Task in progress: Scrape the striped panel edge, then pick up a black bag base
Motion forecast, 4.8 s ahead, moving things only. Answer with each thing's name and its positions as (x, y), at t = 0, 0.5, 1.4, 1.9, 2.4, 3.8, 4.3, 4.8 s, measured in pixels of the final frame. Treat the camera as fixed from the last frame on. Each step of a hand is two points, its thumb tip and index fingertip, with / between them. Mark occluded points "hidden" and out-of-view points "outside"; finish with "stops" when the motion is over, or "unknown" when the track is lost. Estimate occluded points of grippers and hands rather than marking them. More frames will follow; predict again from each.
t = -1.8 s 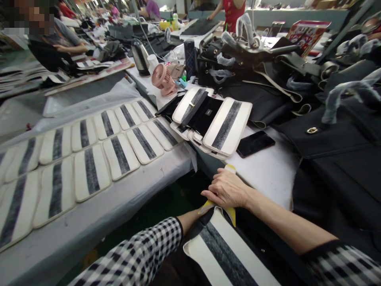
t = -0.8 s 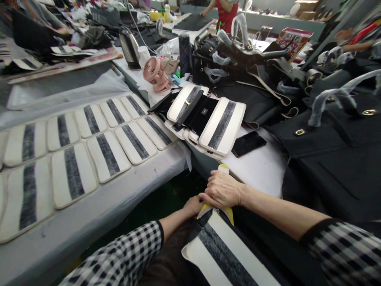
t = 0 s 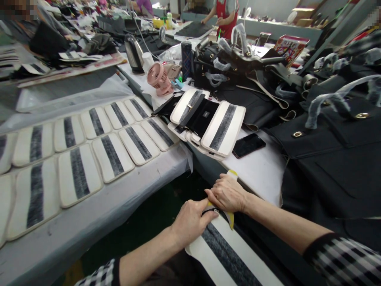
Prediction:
yellow scraper with taped handle: (225, 199) (231, 211) (237, 201) (229, 204) outside outside outside outside
black bag with white striped bottom panel: (231, 257) (233, 263) (237, 264) (235, 262) outside hidden hidden outside
left hand: (218, 213)/(218, 212) (216, 215)/(214, 220) (217, 213)/(225, 207) (220, 211)/(228, 208) (221, 220)/(226, 218) unknown
right hand: (206, 191)/(218, 200) (210, 197)/(220, 211) (234, 203)/(223, 189) (218, 204)/(214, 195) outside/(286, 253) (174, 273)/(164, 268) (182, 258)/(172, 255) (191, 263)/(175, 256)

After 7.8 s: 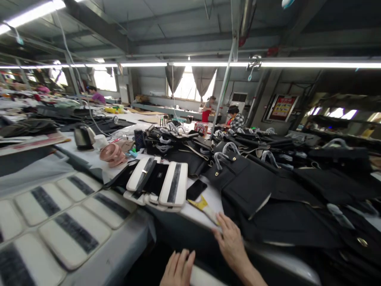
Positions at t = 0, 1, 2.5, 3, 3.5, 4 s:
black bag with white striped bottom panel: hidden outside hidden outside outside (240, 278)
right hand: (215, 225)/(216, 212) outside unknown

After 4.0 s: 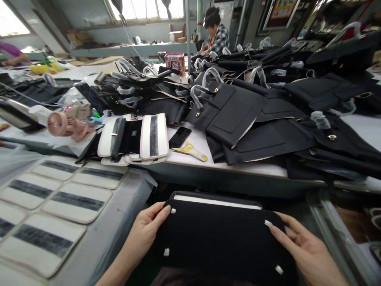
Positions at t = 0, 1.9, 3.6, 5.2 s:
black bag base with four studs: (221, 241) (219, 216) (216, 224) (211, 223)
left hand: (172, 209)/(177, 208) (177, 191)/(177, 188) (172, 197)/(172, 191) (168, 210)/(159, 217)
right hand: (273, 225)/(268, 212) (256, 204)/(258, 199) (257, 209)/(260, 206) (263, 243)/(268, 225)

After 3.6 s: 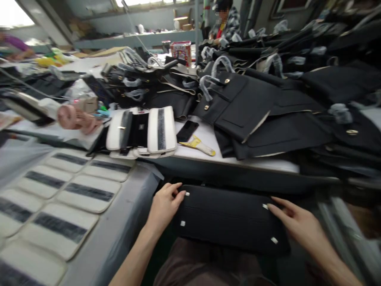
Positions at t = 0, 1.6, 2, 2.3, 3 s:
black bag base with four studs: (227, 219) (222, 218) (218, 213) (217, 211) (224, 213)
left hand: (183, 192)/(182, 185) (178, 204)/(170, 211) (180, 201)/(171, 208) (176, 200)/(169, 206) (184, 204)/(173, 210)
right hand: (269, 206)/(270, 202) (276, 239)/(280, 222) (244, 234)/(255, 205) (220, 223)/(229, 196) (177, 218)/(190, 188)

